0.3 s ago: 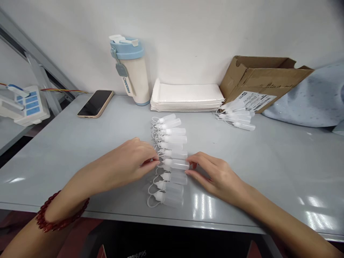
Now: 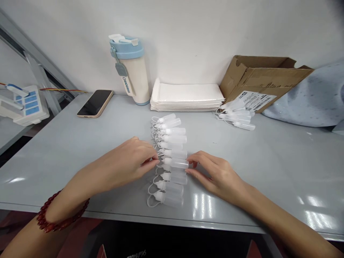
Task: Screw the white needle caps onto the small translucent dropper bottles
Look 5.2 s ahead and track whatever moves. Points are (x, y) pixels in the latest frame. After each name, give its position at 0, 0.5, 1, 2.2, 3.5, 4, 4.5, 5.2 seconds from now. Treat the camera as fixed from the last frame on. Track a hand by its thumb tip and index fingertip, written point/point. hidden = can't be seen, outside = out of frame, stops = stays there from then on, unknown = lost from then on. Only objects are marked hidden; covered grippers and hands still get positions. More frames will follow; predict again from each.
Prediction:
small translucent dropper bottle with white cap: (244, 126) (244, 126) (244, 126) (254, 121) (200, 150) (198, 154) (199, 156) (195, 158)
left hand: (157, 159)/(151, 169) (157, 159)/(151, 168) (156, 161)/(147, 170) (158, 159)/(151, 168) (165, 148)/(169, 145) (166, 149)/(168, 156) (172, 152)/(176, 161) (173, 159)/(177, 165)
right hand: (190, 171)/(187, 164) (191, 169)/(188, 164) (207, 151)/(207, 148) (257, 124)/(253, 118) (208, 157)/(200, 147) (206, 161)/(199, 151) (207, 164)/(198, 154) (207, 167)/(197, 158)

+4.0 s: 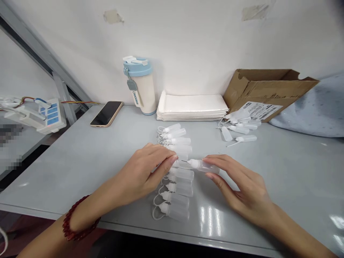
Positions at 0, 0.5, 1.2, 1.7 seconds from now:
left hand: (172, 160)/(174, 166) (178, 163)/(182, 172) (179, 170)/(183, 177) (175, 168)/(180, 171)
right hand: (212, 173)/(204, 163) (213, 176)/(204, 166) (213, 179)/(203, 170) (213, 176)/(203, 169)

